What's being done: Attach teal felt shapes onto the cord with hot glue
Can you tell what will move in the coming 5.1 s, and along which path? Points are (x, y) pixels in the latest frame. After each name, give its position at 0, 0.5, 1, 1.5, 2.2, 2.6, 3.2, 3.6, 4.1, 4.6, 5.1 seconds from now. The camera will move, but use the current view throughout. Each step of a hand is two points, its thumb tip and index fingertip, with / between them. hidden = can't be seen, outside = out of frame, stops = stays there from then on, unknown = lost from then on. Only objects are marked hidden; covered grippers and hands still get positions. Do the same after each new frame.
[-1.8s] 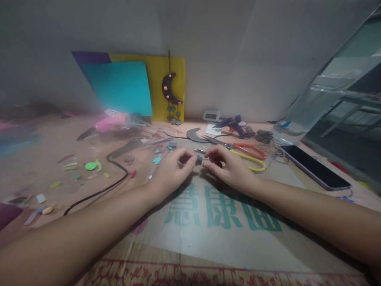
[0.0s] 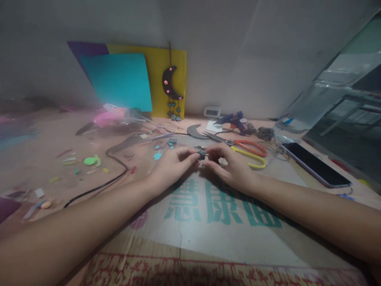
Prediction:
teal felt shape on twine cord: (202, 155) (203, 156) (202, 157) (201, 159) stops
left hand: (199, 156)/(201, 162) (201, 156)/(203, 163) (202, 157)/(203, 164) (199, 157)/(200, 165) (201, 162)/(202, 169) (202, 162)/(202, 170) (203, 163)/(205, 168) (201, 159)/(204, 164) (201, 160)/(206, 158) (204, 163)/(207, 162) (203, 164)/(206, 165)
right hand: (205, 161)/(205, 155) (206, 159)/(205, 161) (205, 162)/(203, 164) (203, 165)/(202, 165) (206, 162)/(203, 162) (206, 158)/(205, 160) (206, 158)/(204, 160) (209, 156)/(206, 155) (207, 157)/(208, 158) (207, 158)/(206, 158) (206, 160)/(205, 160)

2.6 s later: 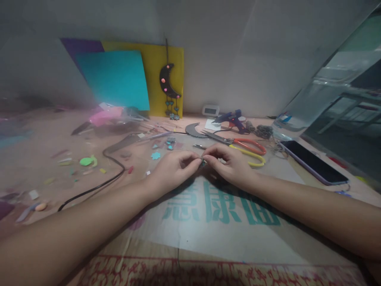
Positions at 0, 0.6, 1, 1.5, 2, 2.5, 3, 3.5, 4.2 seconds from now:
left hand: (201, 161)/(200, 169) (201, 161)/(203, 167) (200, 158)/(202, 163) (200, 159)/(204, 157) (202, 162)/(206, 161) (201, 163)/(204, 164) (198, 159)/(203, 160) (199, 158)/(204, 161) (201, 158)/(199, 155)
right hand: (204, 157)/(203, 159) (204, 157)/(203, 158) (207, 155)/(204, 154) (206, 156)/(206, 157) (205, 156)/(204, 156) (204, 158)/(203, 159) (207, 156)/(203, 154) (201, 156)/(199, 152) (200, 154)/(203, 157)

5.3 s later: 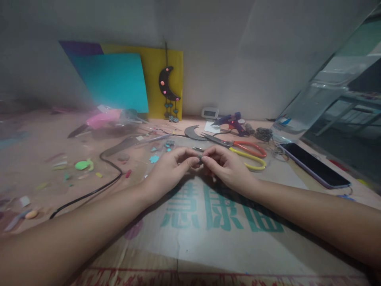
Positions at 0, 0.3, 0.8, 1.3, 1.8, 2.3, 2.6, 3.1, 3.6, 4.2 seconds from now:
left hand: (198, 159)/(201, 160) (200, 159)/(201, 161) (200, 161)/(201, 163) (197, 160)/(200, 161) (198, 159)/(198, 163) (197, 154)/(200, 154) (197, 159)/(197, 162) (198, 160)/(200, 158) (197, 160)/(196, 162) (195, 156)/(193, 158)
right hand: (201, 159)/(203, 160) (201, 158)/(203, 161) (202, 159)/(204, 161) (202, 159)/(202, 159) (200, 160)/(202, 162) (203, 156)/(203, 161) (201, 160)/(202, 163) (203, 158)/(202, 162) (205, 153)/(202, 162) (211, 152)/(205, 153)

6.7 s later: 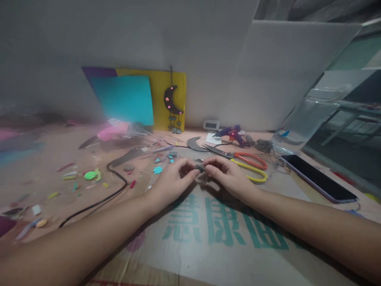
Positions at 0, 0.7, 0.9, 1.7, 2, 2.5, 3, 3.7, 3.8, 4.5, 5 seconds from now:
teal felt shape on twine cord: (201, 168) (199, 166) (197, 164) (195, 161) (197, 161) (199, 164) (197, 163) (190, 156) stops
blue hot glue gun: (231, 133) (231, 133) (231, 133) (231, 133) (231, 133) (231, 134) (244, 124) (231, 161) (230, 163) (224, 170) (226, 171)
left hand: (198, 170)/(196, 173) (197, 169)/(195, 169) (195, 167)/(192, 167) (193, 164)/(191, 165) (193, 164)/(190, 166) (194, 166)/(192, 168) (193, 166)/(191, 167) (189, 160)/(186, 161) stops
right hand: (205, 167)/(203, 168) (202, 173)/(205, 167) (199, 178)/(203, 172) (211, 165)/(215, 169) (252, 128)/(242, 127) (235, 143)/(236, 134) (242, 133)/(246, 131) (217, 166)/(221, 167) (216, 170)/(220, 169) (214, 178)/(218, 175) (214, 176)/(222, 175)

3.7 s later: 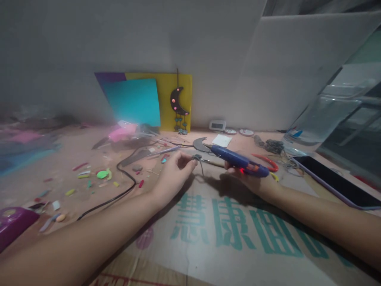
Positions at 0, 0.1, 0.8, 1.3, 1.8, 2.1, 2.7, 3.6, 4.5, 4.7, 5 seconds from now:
blue hot glue gun: (239, 162) (238, 165) (232, 172) (233, 172) (234, 171) (234, 171) (234, 170) (234, 170) (236, 167) (235, 167) (245, 155)
right hand: (225, 167)/(228, 168) (224, 171)/(227, 170) (222, 180)/(226, 177) (221, 178)/(230, 177) (222, 176)/(230, 177) (221, 176)/(231, 177) (221, 175)/(232, 177) (222, 174)/(232, 176) (222, 173)/(235, 176) (223, 172)/(235, 175) (230, 158)/(236, 162)

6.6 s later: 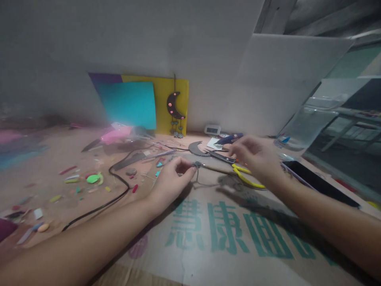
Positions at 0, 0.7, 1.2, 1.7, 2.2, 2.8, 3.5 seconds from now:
teal felt shape on twine cord: (198, 164) (196, 165) (200, 168) (190, 160) (193, 161) (198, 167) (199, 167)
right hand: (230, 144)/(233, 149) (200, 189)/(198, 197) (198, 188)/(197, 182) unknown

